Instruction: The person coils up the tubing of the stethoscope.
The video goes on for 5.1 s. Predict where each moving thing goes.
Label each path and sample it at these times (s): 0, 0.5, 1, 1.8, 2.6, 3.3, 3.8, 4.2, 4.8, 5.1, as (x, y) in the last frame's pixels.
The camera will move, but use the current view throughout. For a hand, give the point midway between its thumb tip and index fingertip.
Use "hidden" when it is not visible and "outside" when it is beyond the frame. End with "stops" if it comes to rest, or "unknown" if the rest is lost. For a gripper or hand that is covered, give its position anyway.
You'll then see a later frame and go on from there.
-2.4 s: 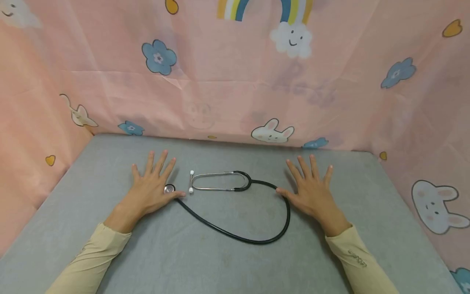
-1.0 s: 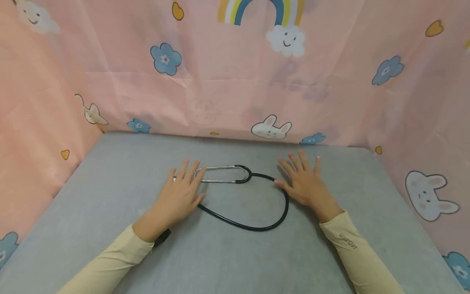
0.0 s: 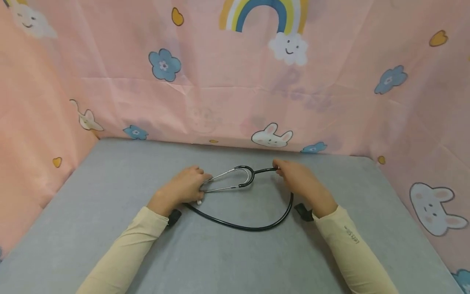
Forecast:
black stethoscope: (242, 183) (245, 181) (243, 177) (247, 177) (250, 180) (251, 184) (251, 186) (251, 186) (248, 185) (237, 167)
left hand: (213, 186) (218, 179) (217, 171) (223, 170) (232, 179) (233, 179) (237, 178) (240, 175) (240, 176) (231, 163)
right hand: (282, 172) (284, 168) (284, 161) (264, 147) (253, 155) (251, 160) (248, 164) (247, 168) (243, 165) (248, 156)

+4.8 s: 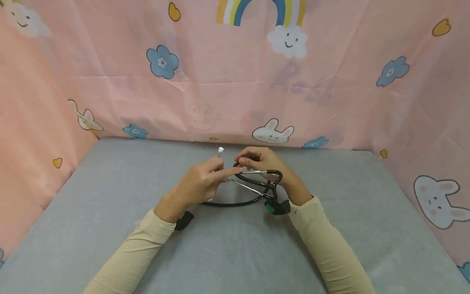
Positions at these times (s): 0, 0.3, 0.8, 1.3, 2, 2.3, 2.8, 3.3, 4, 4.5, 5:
black stethoscope: (249, 181) (238, 164) (222, 154) (219, 155) (228, 162) (233, 169) (241, 179) (246, 180) stops
left hand: (241, 173) (232, 159) (215, 146) (210, 149) (219, 161) (226, 168) (230, 175) (234, 178) (239, 175) (243, 179) (243, 176)
right hand: (244, 162) (249, 152) (235, 165) (229, 173) (235, 171) (240, 165) (245, 162) (248, 156) (249, 155) (249, 154) (253, 154)

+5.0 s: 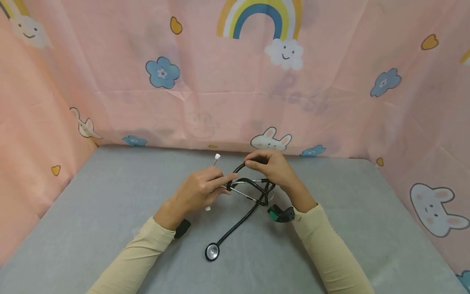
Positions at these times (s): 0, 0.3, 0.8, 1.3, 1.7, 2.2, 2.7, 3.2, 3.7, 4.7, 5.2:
black stethoscope: (245, 185) (242, 180) (237, 171) (222, 158) (214, 156) (222, 164) (231, 177) (243, 190) (245, 192) (242, 189) (240, 179)
left hand: (241, 185) (237, 179) (231, 172) (217, 156) (209, 154) (218, 163) (231, 179) (235, 188) (238, 190) (238, 188) (236, 182)
right hand: (251, 162) (255, 161) (255, 153) (232, 175) (222, 184) (228, 183) (236, 171) (242, 174) (242, 173) (246, 167) (255, 156)

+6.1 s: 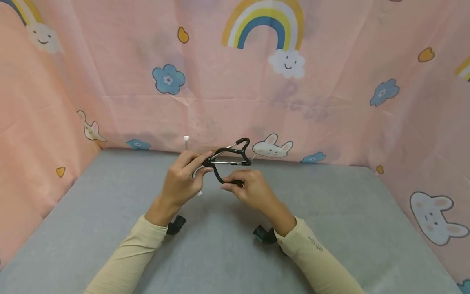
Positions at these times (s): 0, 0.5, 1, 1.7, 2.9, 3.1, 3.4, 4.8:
black stethoscope: (220, 160) (215, 156) (219, 162) (232, 185) (242, 196) (241, 195) (242, 194) (220, 164)
left hand: (220, 161) (216, 157) (220, 163) (234, 186) (244, 198) (243, 195) (243, 195) (224, 164)
right hand: (228, 184) (228, 183) (232, 183) (240, 176) (244, 178) (243, 178) (247, 170) (232, 181)

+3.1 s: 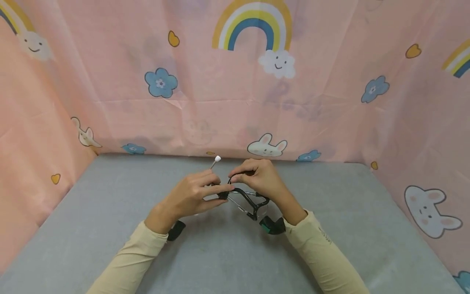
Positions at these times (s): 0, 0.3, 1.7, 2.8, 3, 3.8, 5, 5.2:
black stethoscope: (235, 194) (236, 193) (214, 165) (210, 161) (210, 160) (201, 155) (236, 196) (239, 192)
left hand: (237, 195) (237, 194) (218, 164) (213, 162) (214, 162) (205, 156) (237, 198) (241, 193)
right hand: (237, 178) (241, 170) (226, 181) (228, 174) (231, 173) (222, 185) (242, 180) (244, 172)

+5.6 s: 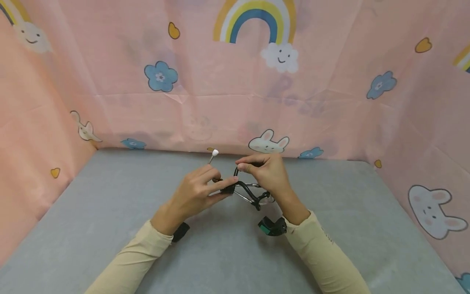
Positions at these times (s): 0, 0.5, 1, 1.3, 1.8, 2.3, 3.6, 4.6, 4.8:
black stethoscope: (236, 188) (230, 177) (212, 156) (207, 154) (206, 156) (211, 163) (236, 189) (223, 172) (218, 164)
left hand: (242, 189) (235, 178) (218, 157) (215, 154) (212, 155) (217, 162) (238, 191) (230, 173) (225, 165)
right hand: (244, 164) (246, 163) (240, 174) (232, 181) (230, 190) (231, 182) (243, 173) (250, 169) (238, 185)

